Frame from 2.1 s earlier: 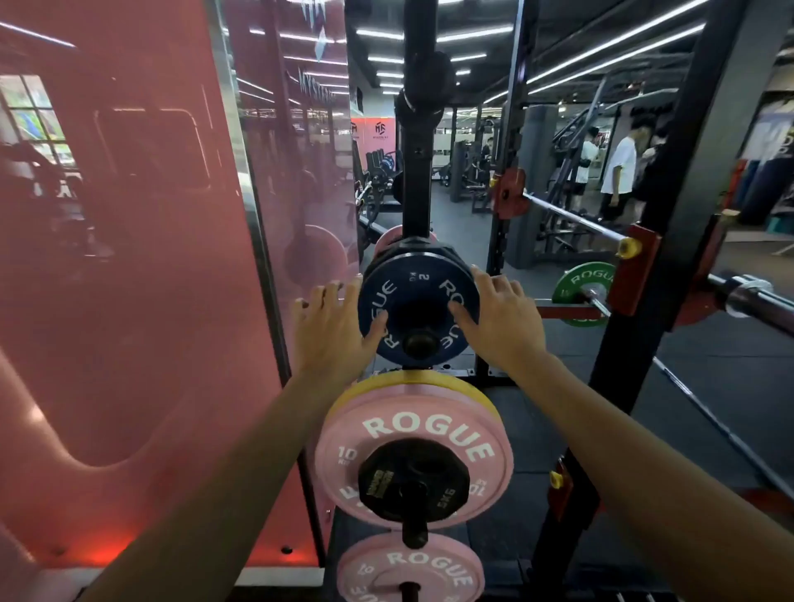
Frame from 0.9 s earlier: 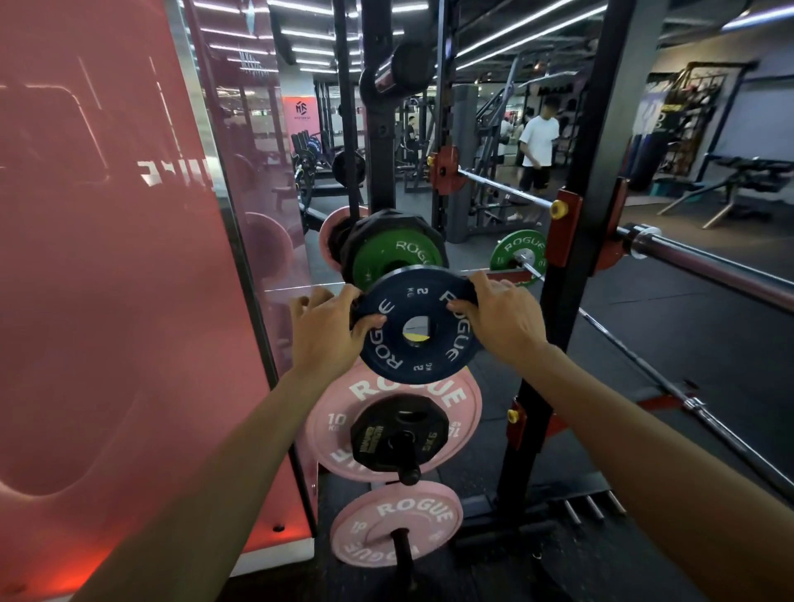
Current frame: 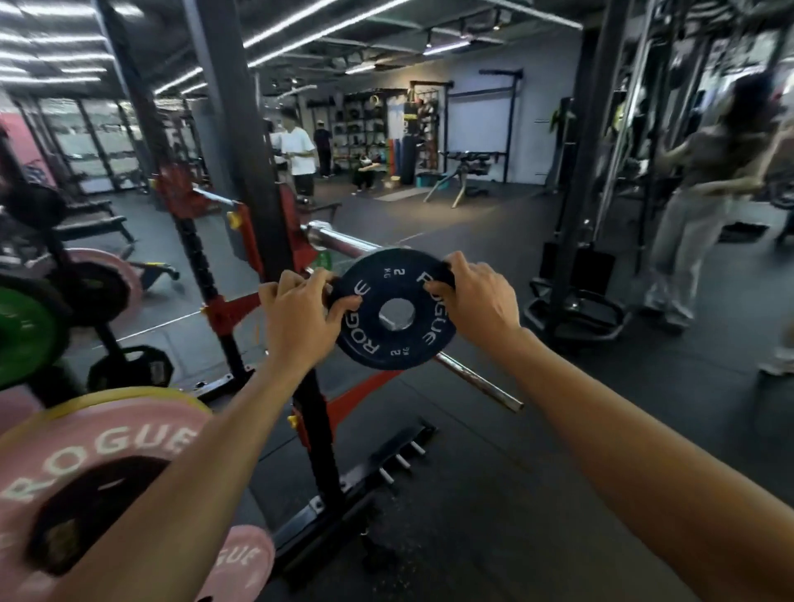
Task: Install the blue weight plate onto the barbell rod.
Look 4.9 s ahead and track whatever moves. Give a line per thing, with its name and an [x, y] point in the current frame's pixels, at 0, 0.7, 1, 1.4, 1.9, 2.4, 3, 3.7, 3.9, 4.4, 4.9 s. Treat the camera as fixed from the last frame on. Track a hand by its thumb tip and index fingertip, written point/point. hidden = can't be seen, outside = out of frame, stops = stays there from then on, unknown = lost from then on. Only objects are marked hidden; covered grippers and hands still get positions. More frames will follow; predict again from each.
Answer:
blue Rogue weight plate: [393, 310] [451, 281] [435, 279] [428, 276] [432, 274] [413, 274] [356, 250] [318, 237] stops
left hand: [365, 296]/[338, 283] [428, 264]/[405, 255] [418, 267]/[393, 262] [417, 269]/[392, 268] [422, 271]/[383, 252] [413, 264]/[370, 253] [349, 241]/[309, 240] [312, 230]/[278, 229] [311, 233]/[278, 230] [346, 240]/[313, 228] [424, 258]/[386, 247]
right hand: [435, 276]/[454, 268] [483, 251]/[495, 245] [465, 253]/[472, 246] [452, 248]/[452, 240] [456, 250]/[455, 220] [434, 252]/[436, 225] [372, 232]/[380, 220] [333, 221]/[340, 212] [337, 218]/[346, 207] [376, 226]/[381, 208] [451, 245]/[451, 220]

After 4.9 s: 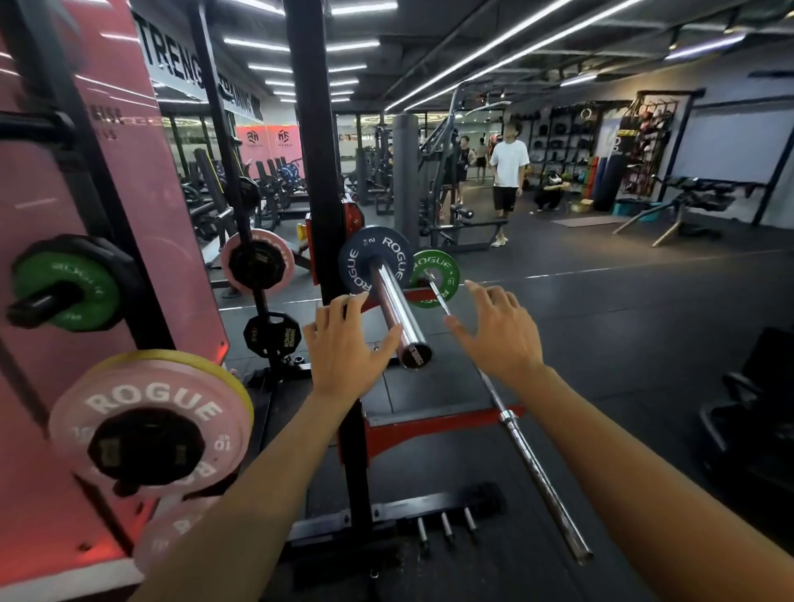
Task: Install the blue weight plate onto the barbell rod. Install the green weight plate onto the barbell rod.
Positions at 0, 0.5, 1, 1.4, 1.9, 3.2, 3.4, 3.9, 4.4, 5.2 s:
small green Rogue weight plate: [67, 292] [67, 292] [67, 292] [67, 292] [67, 292] [68, 292] [56, 296] [55, 300] [22, 322] [107, 472]
left hand: [397, 325]/[364, 298] [345, 383]/[302, 345] outside outside outside [21, 301]/[14, 279] [8, 305]/[4, 284] [3, 302]/outside outside [69, 443]/[68, 412]
right hand: [451, 316]/[472, 282] [406, 366]/[431, 322] outside/[46, 377] outside outside/[11, 322] [66, 286]/[96, 269] [56, 288]/[86, 274] [66, 290]/[90, 274] [32, 302]/[61, 294] [116, 470]/[165, 458]

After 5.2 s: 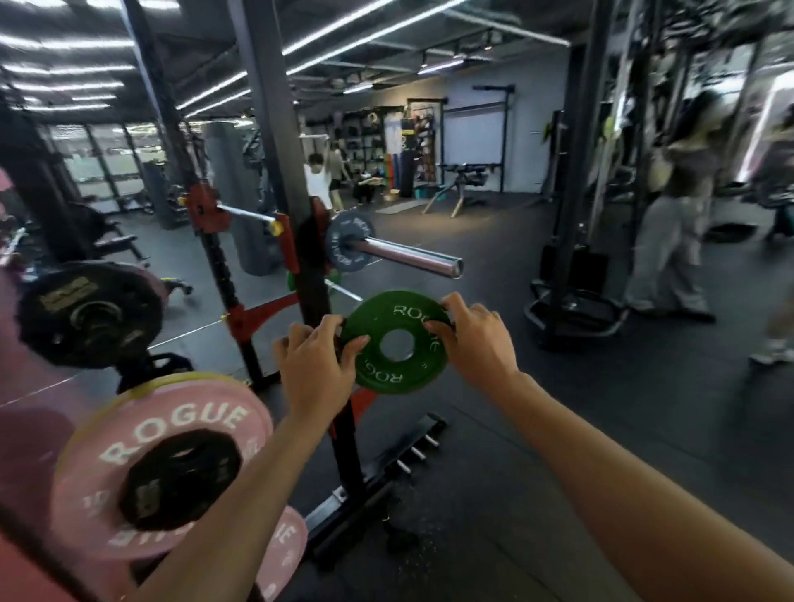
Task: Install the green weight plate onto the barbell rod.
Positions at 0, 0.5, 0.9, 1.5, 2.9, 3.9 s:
small green Rogue weight plate: [396, 343] [481, 304] [464, 269] [457, 267] [363, 244] [346, 248]
left hand: [363, 338]/[342, 327] [454, 290]/[437, 285] [444, 259]/[426, 257] [443, 265]/[427, 261] [352, 242]/[328, 239] [379, 242]/[354, 236]
right hand: [429, 319]/[443, 308] [510, 283]/[523, 278] [488, 252]/[498, 248] [474, 253]/[480, 251] [374, 235]/[381, 219] [401, 232]/[403, 217]

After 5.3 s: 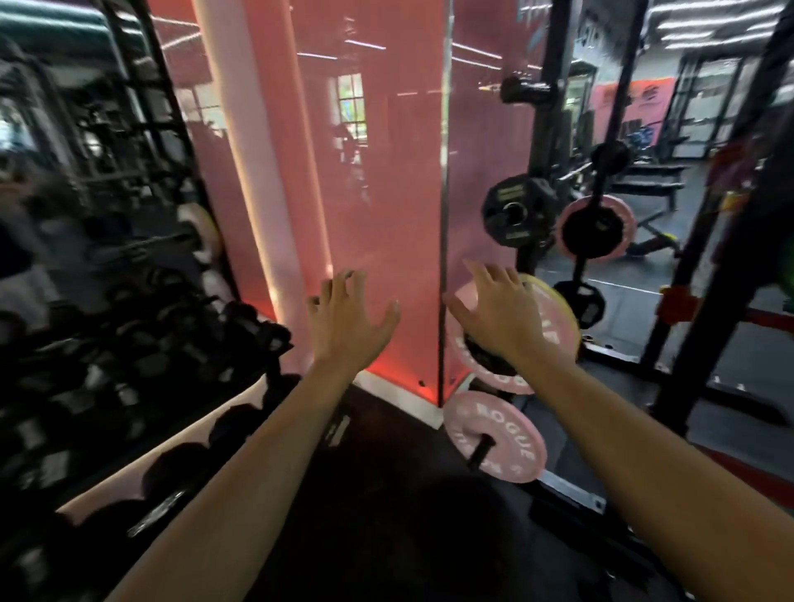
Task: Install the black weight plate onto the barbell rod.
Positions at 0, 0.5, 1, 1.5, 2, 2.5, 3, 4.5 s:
black Hammer Strength 2.5 kg plate: [517, 212] [517, 212] [517, 212] [517, 212] [520, 213] [509, 219] [507, 258] outside
left hand: [388, 301]/[360, 273] [402, 277]/[384, 257] [460, 239]/[446, 226] [484, 216]/[474, 207] [496, 213]/[490, 211] [484, 220]/[479, 222] [480, 253]/[478, 250] outside
right hand: [445, 294]/[467, 266] [451, 267]/[469, 244] [511, 229]/[528, 214] [539, 204]/[557, 189] [541, 204]/[554, 190] [533, 209]/[545, 203] [547, 257]/[560, 244] outside

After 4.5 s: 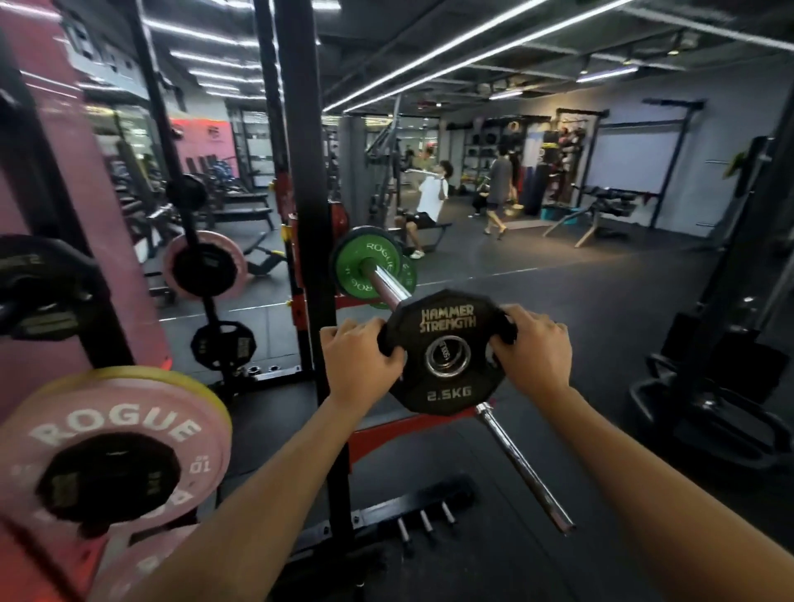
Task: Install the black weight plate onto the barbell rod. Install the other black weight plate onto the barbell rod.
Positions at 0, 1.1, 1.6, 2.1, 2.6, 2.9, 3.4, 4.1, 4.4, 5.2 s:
black Hammer Strength 2.5 kg plate: [447, 353] [438, 343] [431, 341] [397, 306] [374, 276] [370, 272] stops
left hand: [397, 349]/[385, 346] [420, 350]/[376, 315] [418, 341]/[373, 312] [382, 304]/[350, 281] [358, 270]/[330, 251] [353, 263]/[328, 249] [356, 278]/[330, 265] [408, 341]/[377, 320] [403, 364]/[362, 340] unknown
right hand: [499, 335]/[499, 314] [482, 337]/[497, 297] [471, 330]/[489, 295] [427, 289]/[442, 265] [396, 263]/[411, 246] [389, 257]/[406, 241] [401, 265]/[417, 247] [461, 324]/[471, 296] [458, 343]/[467, 308] unknown

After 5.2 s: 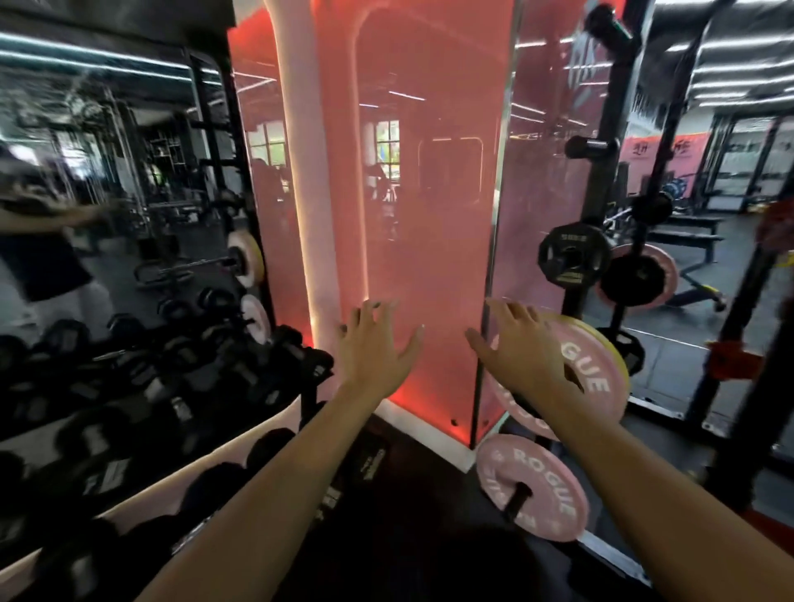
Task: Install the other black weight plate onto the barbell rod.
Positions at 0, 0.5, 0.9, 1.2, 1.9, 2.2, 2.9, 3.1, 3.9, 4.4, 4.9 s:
black Hammer Strength 2.5 kg plate: [573, 257] [573, 257] [573, 257] [573, 257] [574, 257] [574, 258] [548, 275] [542, 282] [670, 351] outside outside
left hand: [416, 326]/[391, 302] [482, 302]/[465, 283] [523, 266]/[505, 256] [528, 260]/[516, 249] [549, 247]/[546, 241] [550, 249]/[547, 248] [517, 268]/[514, 264] [511, 272]/[506, 269] [626, 324]/[621, 312] outside outside
right hand: [471, 329]/[491, 307] [523, 301]/[541, 283] [567, 267]/[585, 252] [580, 266]/[597, 256] [600, 256]/[613, 250] [599, 255]/[613, 252] [578, 274]/[590, 274] [575, 281]/[588, 280] [747, 371]/[780, 358] outside outside

